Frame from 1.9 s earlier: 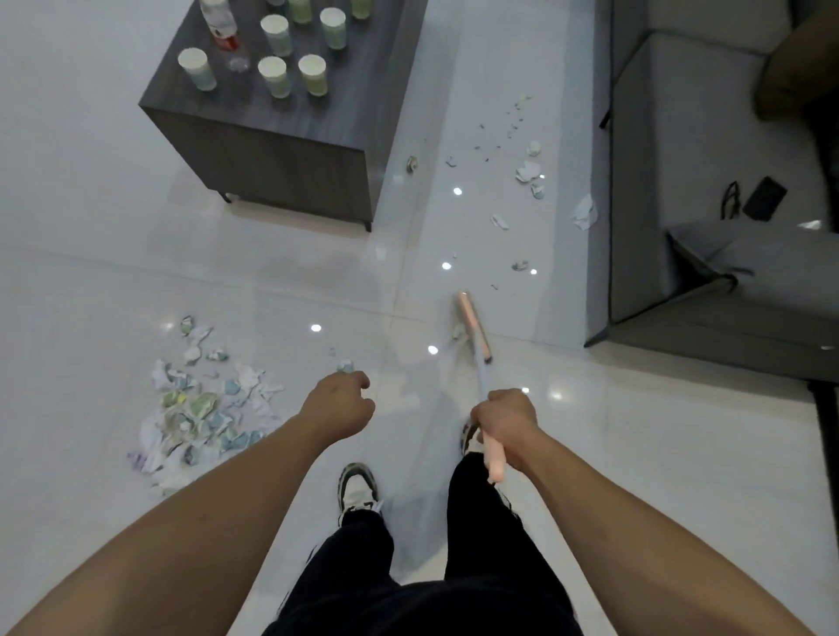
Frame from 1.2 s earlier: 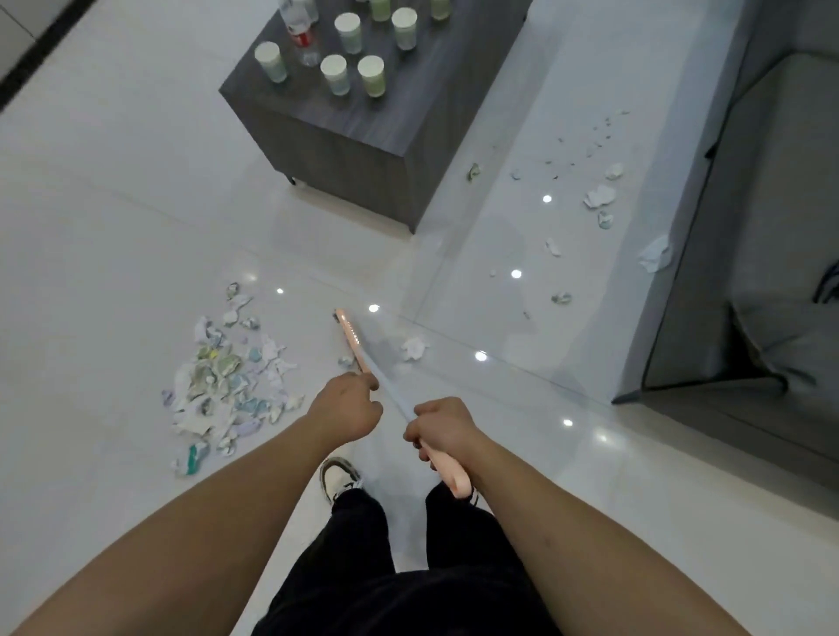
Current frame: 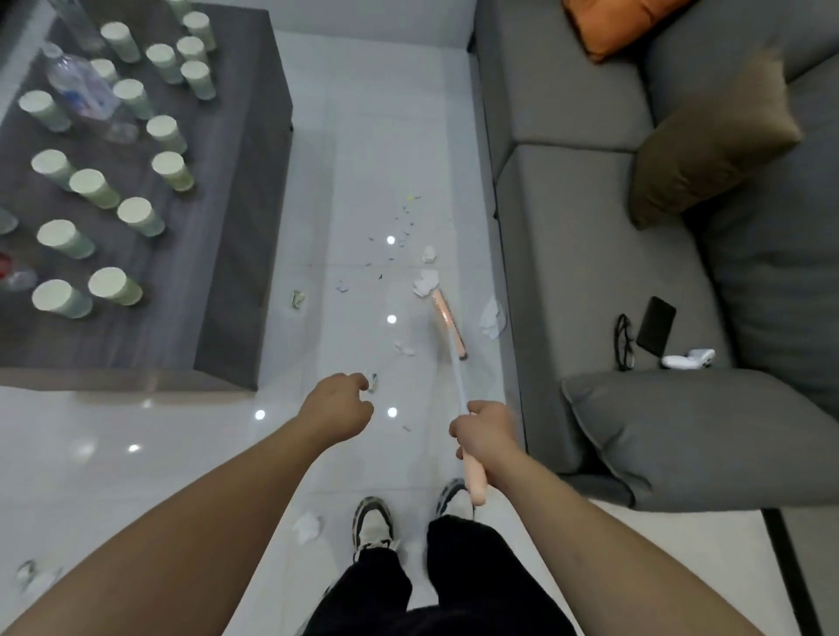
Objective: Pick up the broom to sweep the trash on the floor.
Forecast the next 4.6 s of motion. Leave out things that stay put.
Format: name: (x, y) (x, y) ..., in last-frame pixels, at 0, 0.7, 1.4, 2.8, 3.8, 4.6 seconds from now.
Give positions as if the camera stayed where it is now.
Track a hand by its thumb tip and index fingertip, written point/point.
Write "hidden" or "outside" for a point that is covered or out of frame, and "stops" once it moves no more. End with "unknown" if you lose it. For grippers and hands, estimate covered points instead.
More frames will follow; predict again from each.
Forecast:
peach broom with silver pole: (460, 383) (502, 243) (489, 134) (426, 98) (377, 177) (397, 269)
left hand: (364, 398)/(363, 379) (438, 258)/(430, 252) (421, 171)/(417, 173) (420, 164)/(405, 174) (440, 284)/(420, 296) (438, 303)/(423, 324)
right hand: (461, 433)/(462, 422) (497, 272)/(498, 267) (491, 165)/(499, 151) (457, 110)/(454, 98) (408, 181)/(400, 181) (419, 230)/(403, 247)

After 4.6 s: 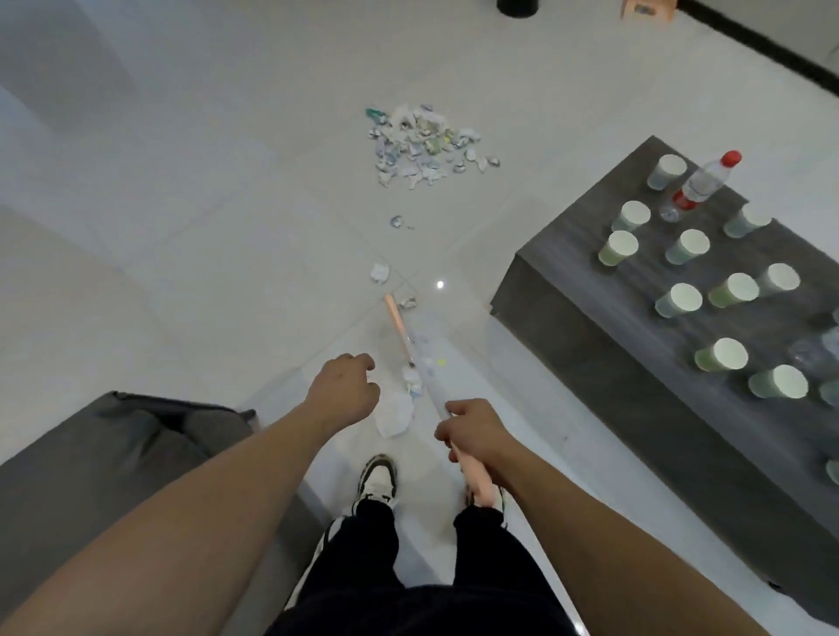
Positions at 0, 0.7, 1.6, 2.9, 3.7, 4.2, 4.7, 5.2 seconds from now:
peach broom with silver pole: (430, 384) (425, 440) (329, 379) (411, 198) (373, 107) (425, 116) (419, 72) (487, 43)
left hand: (368, 383)/(370, 362) (314, 474)/(314, 447) (284, 400)/(290, 383) (368, 212)/(375, 205) (300, 140)/(313, 139) (335, 116)/(350, 116) (358, 88)/(370, 92) (385, 43)/(397, 48)
right hand: (443, 437)/(449, 422) (457, 453)/(462, 450) (364, 381)/(367, 382) (435, 210)/(436, 212) (386, 135)/(384, 123) (410, 138)/(407, 137) (421, 85)/(427, 79) (466, 54)/(466, 60)

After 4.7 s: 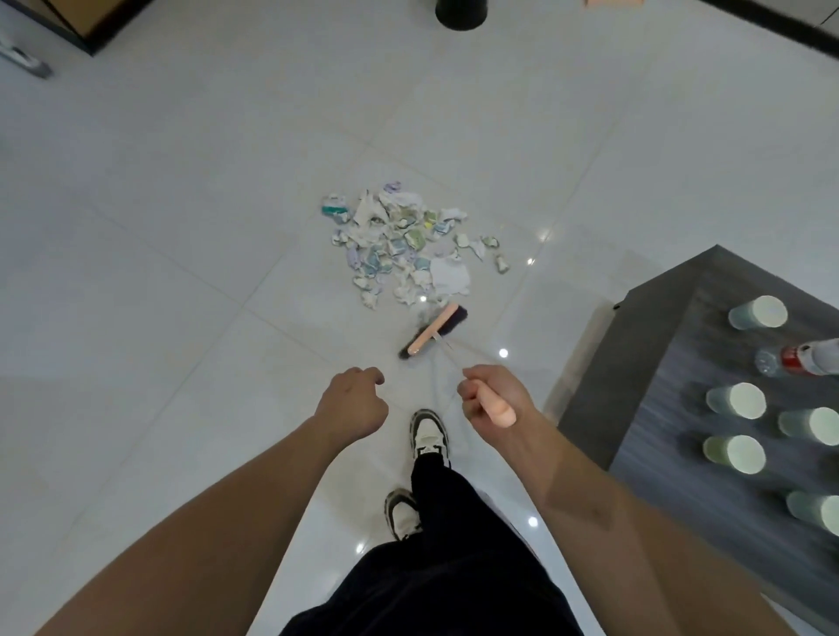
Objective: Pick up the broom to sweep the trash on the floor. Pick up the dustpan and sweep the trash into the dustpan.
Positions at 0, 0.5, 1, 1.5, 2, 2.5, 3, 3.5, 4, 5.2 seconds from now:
peach broom with silver pole: (455, 361) (533, 272) (494, 174) (538, 114) outside outside outside outside outside outside
peach long-handled dustpan: (613, 3) (613, 3) (613, 3) (613, 3) (613, 3) (613, 3) (613, 3) (613, 3) outside outside
pile of crumpled paper scraps: (400, 244) (400, 244) (386, 141) (409, 236) stops
left hand: (368, 399)/(379, 374) (385, 309)/(396, 290) (377, 197)/(386, 189) (428, 109)/(435, 107) outside outside outside outside outside outside
right hand: (463, 380)/(473, 377) (509, 297)/(506, 299) (509, 196)/(512, 196) (552, 134)/(553, 134) outside outside outside outside outside outside

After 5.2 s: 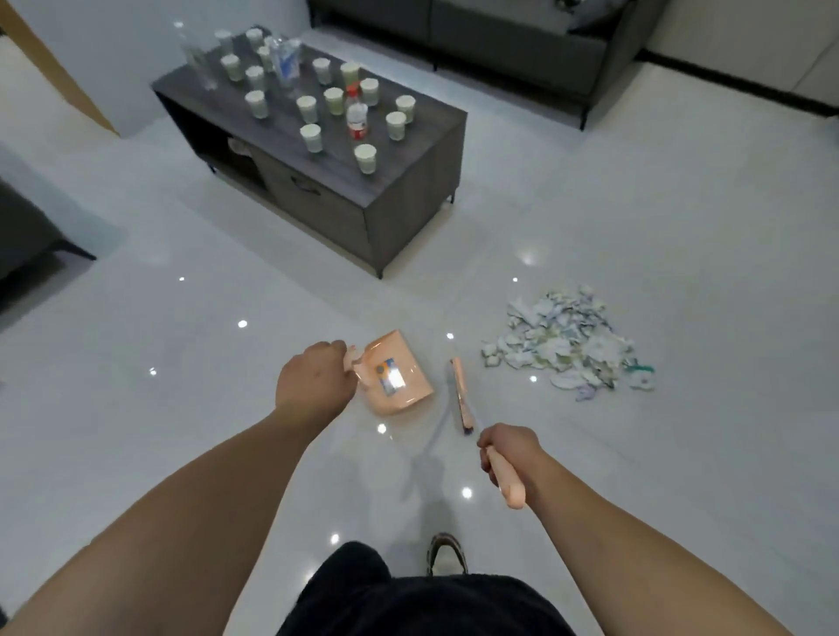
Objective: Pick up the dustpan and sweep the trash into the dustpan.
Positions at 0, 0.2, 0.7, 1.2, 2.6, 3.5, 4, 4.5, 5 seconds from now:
peach broom with silver pole: (476, 430) (519, 382) (498, 302) (567, 299) (641, 226) (669, 275) (615, 244) (603, 218) (599, 253)
peach long-handled dustpan: (392, 374) (431, 355) (417, 354) (420, 353) (488, 277) (556, 305) (558, 304) (557, 291) (518, 274)
pile of crumpled paper scraps: (564, 341) (564, 341) (564, 341) (564, 341) (564, 341) (579, 337) (549, 319) (559, 296) (522, 275)
left hand: (345, 362)/(336, 372) (405, 293)/(398, 299) (416, 229)/(418, 228) (467, 221)/(467, 220) (541, 127)/(536, 127) (647, 167)/(638, 167) (641, 153)/(635, 155) (609, 118)/(599, 116) (577, 113)/(569, 107)
right hand: (485, 449)/(482, 451) (515, 408)/(513, 408) (514, 316)/(515, 320) (581, 320)/(586, 318) (623, 238)/(619, 241) (645, 284)/(652, 282) (602, 250)/(605, 257) (577, 222)/(587, 230) (578, 253)/(578, 258)

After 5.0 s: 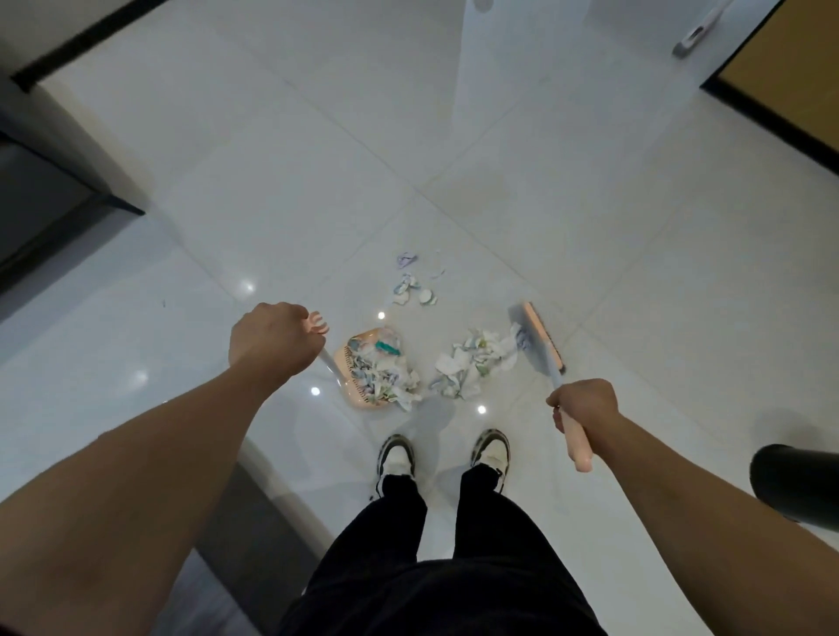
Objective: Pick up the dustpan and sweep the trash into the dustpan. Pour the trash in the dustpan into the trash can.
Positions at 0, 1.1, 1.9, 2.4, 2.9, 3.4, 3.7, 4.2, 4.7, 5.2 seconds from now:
peach broom with silver pole: (553, 378) (507, 409) (633, 368) outside outside outside outside outside outside outside
peach long-handled dustpan: (371, 368) (454, 367) (573, 302) outside outside outside outside outside outside outside
pile of crumpled paper scraps: (385, 372) (440, 371) (528, 276) (729, 328) outside outside outside outside outside outside
left hand: (311, 334)/(296, 343) (410, 331)/(390, 340) (537, 218)/(509, 230) outside outside outside outside outside outside outside
right hand: (552, 406)/(556, 406) (516, 442)/(515, 441) (650, 412)/(645, 414) outside outside outside outside outside outside outside

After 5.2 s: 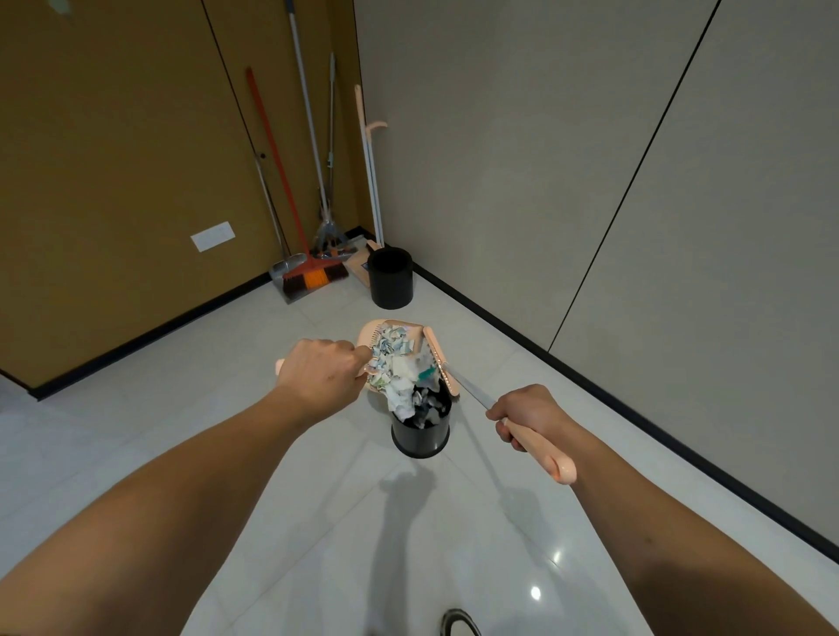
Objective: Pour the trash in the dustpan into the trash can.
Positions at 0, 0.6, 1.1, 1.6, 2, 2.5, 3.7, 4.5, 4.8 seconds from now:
peach broom with silver pole: (477, 395) (478, 398) (486, 403) (483, 405) (480, 410) (470, 423) (445, 434) (431, 429) (429, 429)
peach long-handled dustpan: (392, 353) (394, 350) (397, 343) (394, 347) (405, 347) (422, 354) (323, 358) (326, 407) (326, 416)
pile of crumpled paper scraps: (402, 371) (404, 369) (409, 366) (417, 410) stops
left hand: (364, 363)/(355, 363) (354, 372)/(355, 372) (347, 367)/(353, 367) (350, 367)/(358, 363) (361, 368)/(368, 357) (357, 376)/(368, 371) (283, 348)/(280, 353) (290, 384)/(283, 384) (286, 382)/(280, 382)
right hand: (493, 417)/(495, 421) (494, 425)/(498, 425) (504, 431)/(509, 428) (504, 436)/(508, 434) (511, 441)/(512, 438) (494, 446)/(496, 442) (459, 458)/(461, 452) (443, 458)/(448, 449) (447, 468)/(448, 458)

